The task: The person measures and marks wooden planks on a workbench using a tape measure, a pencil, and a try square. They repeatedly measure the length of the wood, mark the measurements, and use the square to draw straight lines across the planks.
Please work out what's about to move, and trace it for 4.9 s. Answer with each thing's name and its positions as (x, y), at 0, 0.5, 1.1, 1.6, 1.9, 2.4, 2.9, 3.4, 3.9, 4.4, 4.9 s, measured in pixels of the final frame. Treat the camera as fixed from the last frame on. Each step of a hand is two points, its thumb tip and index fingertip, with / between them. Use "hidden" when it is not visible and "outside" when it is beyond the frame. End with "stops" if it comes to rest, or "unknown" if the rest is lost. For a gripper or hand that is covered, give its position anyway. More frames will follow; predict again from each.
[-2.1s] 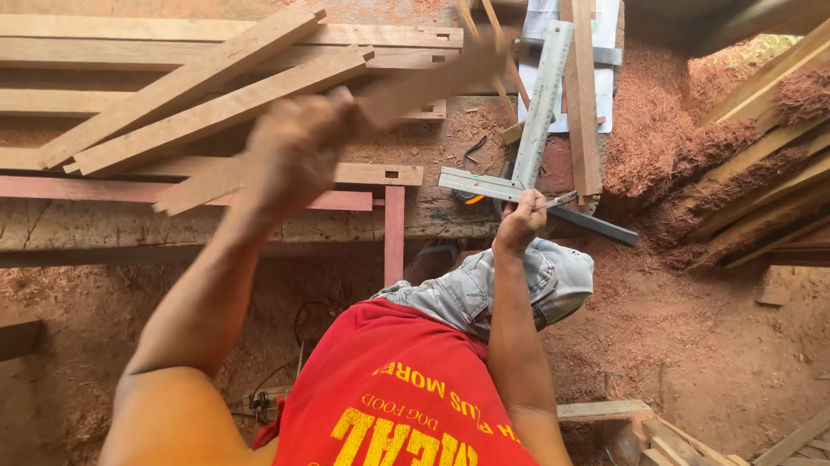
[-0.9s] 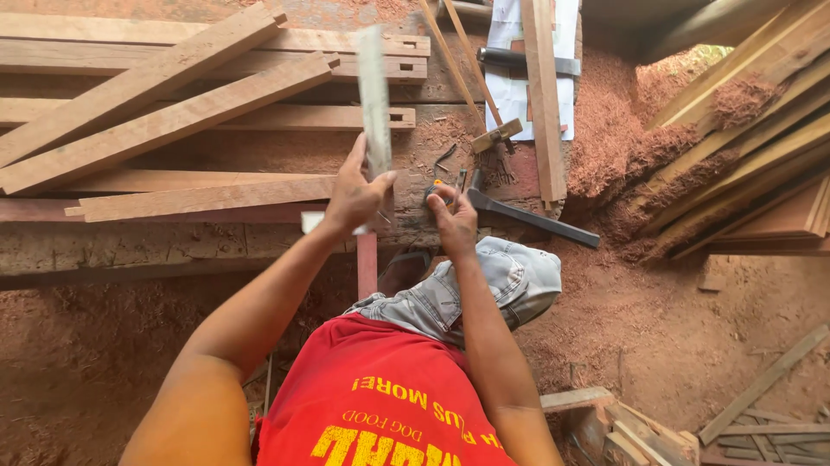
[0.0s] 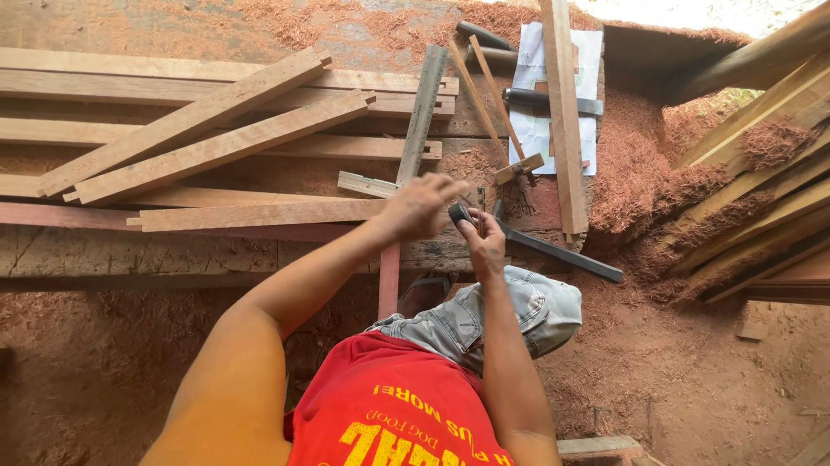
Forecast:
black and orange tape measure: (462, 215) (452, 234) (272, 188) (254, 208) stops
silver pen: (481, 207) (487, 211) (547, 231) (520, 206) (484, 198) (471, 194) (472, 193) (471, 193) (472, 193) (489, 222) (476, 214)
left hand: (449, 216)/(468, 186) (459, 243)/(455, 219) (283, 198)/(286, 180) (272, 208)/(269, 208) (274, 213)/(269, 212) (275, 215)/(270, 213) (274, 214)/(272, 212) (282, 214)/(272, 215) stops
right hand: (462, 221)/(466, 210) (464, 233)/(460, 225) (541, 215)/(537, 215) (510, 191)/(505, 190) (463, 194)/(463, 191) (447, 197)/(450, 197) (447, 197)/(450, 198) (447, 197)/(449, 199) (447, 197)/(450, 199) (499, 202)/(470, 218) (459, 200)/(452, 192)

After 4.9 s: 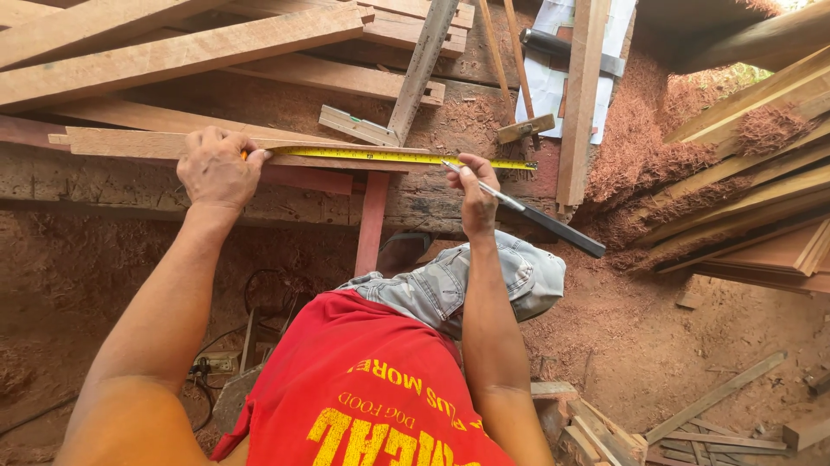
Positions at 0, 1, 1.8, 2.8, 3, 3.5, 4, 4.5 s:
metal try square: (416, 75) (416, 75) (416, 75) (416, 75) (416, 75) (416, 75) (416, 75) (435, 65)
black and orange tape measure: (243, 155) (242, 155) (245, 156) (247, 151) (259, 162) (390, 155) (481, 187) (460, 185)
silver pen: (482, 186) (475, 196) (471, 196) (503, 207) (522, 209) (512, 217) (479, 208) (468, 200)
left hand: (267, 153)/(255, 155) (266, 154)/(256, 155) (266, 155)/(257, 155) (269, 151)/(259, 153) (280, 161)/(270, 159) (417, 174)/(411, 134) (461, 131)/(461, 127) (411, 136)/(400, 127)
right hand: (467, 168)/(460, 158) (453, 173)/(453, 167) (448, 169)/(448, 165) (517, 176)/(517, 167) (529, 175)/(528, 166) (492, 182)/(488, 183) (477, 190)/(493, 180) (464, 189)/(478, 177)

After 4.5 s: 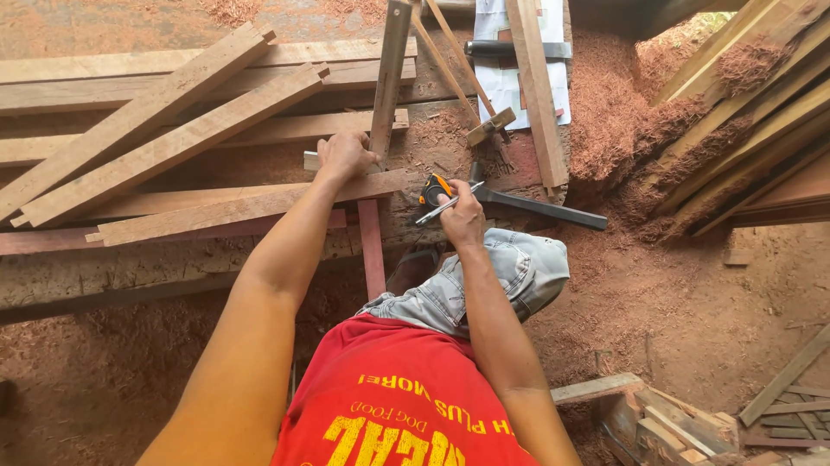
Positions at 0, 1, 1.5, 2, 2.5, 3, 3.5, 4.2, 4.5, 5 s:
wooden plank with tenon ends: (253, 207) (253, 207) (253, 207) (253, 207) (253, 207) (253, 207) (253, 207) (250, 195) (198, 168) (192, 168)
metal try square: (386, 93) (388, 139) (395, 126) (393, 126) (393, 123) (392, 121) (390, 123) (440, 125) (432, 128) (439, 125)
silver pen: (449, 203) (433, 213) (425, 210) (434, 200) (444, 198) (446, 196) (418, 189) (467, 182) stops
left hand: (380, 160)/(369, 155) (403, 201)/(388, 157) (385, 213)/(406, 176) (382, 211)/(406, 176) (386, 210)/(405, 175) (382, 208)/(405, 173) (383, 212)/(402, 177) (263, 204)/(267, 167) (227, 169)/(218, 138) (202, 90)/(168, 71)
right hand: (441, 194)/(453, 180) (417, 201)/(412, 197) (413, 196)/(413, 185) (427, 184)/(431, 178) (426, 180)/(427, 176) (427, 179)/(429, 174) (403, 197)/(399, 197) (448, 186)/(444, 188) (446, 187)/(442, 191) (451, 183)/(448, 190)

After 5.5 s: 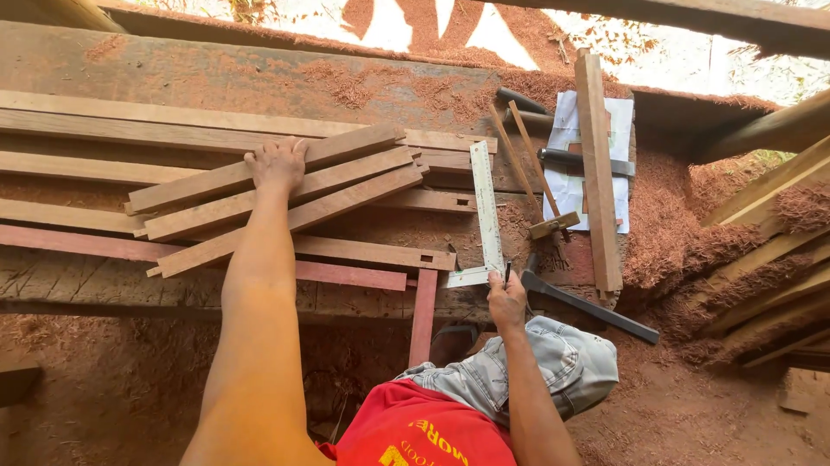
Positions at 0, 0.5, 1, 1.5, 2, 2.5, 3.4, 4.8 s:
wooden plank with tenon ends: (293, 219) (293, 219) (293, 219) (293, 219) (293, 219) (293, 219) (293, 219) (280, 202)
wooden plank with tenon ends: (266, 168) (259, 168) (267, 164) (357, 253) (328, 258) (328, 264) (335, 263) (339, 260)
metal try square: (488, 217) (486, 220) (482, 215) (513, 208) (493, 216) (503, 215) (530, 217) (512, 222)
silver pen: (507, 273) (508, 277) (507, 270) (548, 271) (516, 267) (526, 267) (561, 281) (550, 272)
left hand: (307, 146)/(291, 144) (306, 142)/(293, 144) (290, 163)/(293, 131) (373, 256)/(393, 228) (349, 263)/(369, 243) (344, 271)/(365, 247) (426, 272)/(429, 237) (284, 213)/(269, 173)
right hand: (493, 271)/(489, 276) (493, 274)/(491, 283) (492, 268)/(490, 274) (532, 258)/(523, 260) (500, 267)/(499, 270) (506, 263)/(503, 261) (550, 269)/(542, 266) (536, 268)/(536, 264)

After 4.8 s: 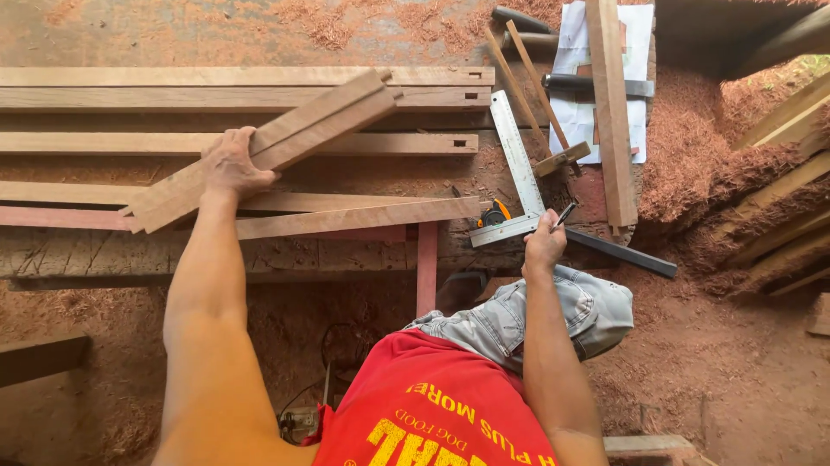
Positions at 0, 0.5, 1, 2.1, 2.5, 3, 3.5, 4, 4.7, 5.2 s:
wooden plank with tenon ends: (268, 160) (240, 177) stops
wooden plank with tenon ends: (344, 219) (344, 219) (325, 216) (312, 219) stops
wooden plank with tenon ends: (257, 145) (227, 162) stops
black and orange tape measure: (494, 214) (494, 214) (492, 221) (493, 246) (490, 245) (458, 252) (289, 223) stops
silver pen: (562, 216) (526, 213) (488, 211) (541, 229) (538, 234) (522, 230) (569, 240) (540, 238) (513, 219) (497, 228)
left hand: (275, 173)/(253, 129) (341, 190)/(319, 160) (342, 220)/(358, 195) (489, 229)/(492, 244) (499, 250)/(482, 230) (475, 262)/(458, 235) (307, 217)/(300, 218) (312, 214)/(306, 213) (315, 218)/(307, 218) (315, 221)/(307, 219)
right hand: (547, 213)/(547, 208) (507, 211)/(522, 199) (476, 227)/(510, 204) (510, 243)/(503, 219) (503, 247)/(493, 226) (489, 244)/(482, 243) (576, 212)/(565, 216) (541, 207)/(528, 204) (487, 203)/(488, 196) (475, 210)/(474, 198)

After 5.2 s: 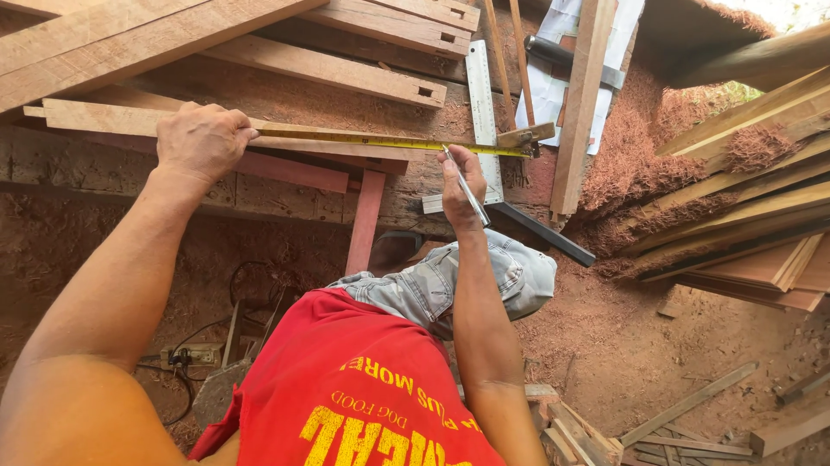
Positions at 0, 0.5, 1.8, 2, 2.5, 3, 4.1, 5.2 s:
black and orange tape measure: (236, 132) (236, 131) (239, 130) (238, 130) (238, 127) (241, 126) (241, 125) (228, 148)
silver pen: (466, 185) (464, 181) (454, 172) (469, 180) (468, 183) (467, 181) (468, 180) (534, 195)
left hand: (257, 132)/(245, 126) (257, 132)/(244, 128) (259, 128)/(243, 128) (258, 127)/(241, 128) (257, 126)/(239, 126) (260, 125)/(242, 125) (258, 124)/(244, 121) (250, 148)/(238, 145)
right hand: (448, 160)/(449, 147) (453, 154)/(456, 141) (443, 153)/(451, 135) (456, 156)/(460, 139) (441, 161)/(442, 156) (442, 159)/(446, 156) (443, 157)/(446, 153) (543, 168)/(540, 172)

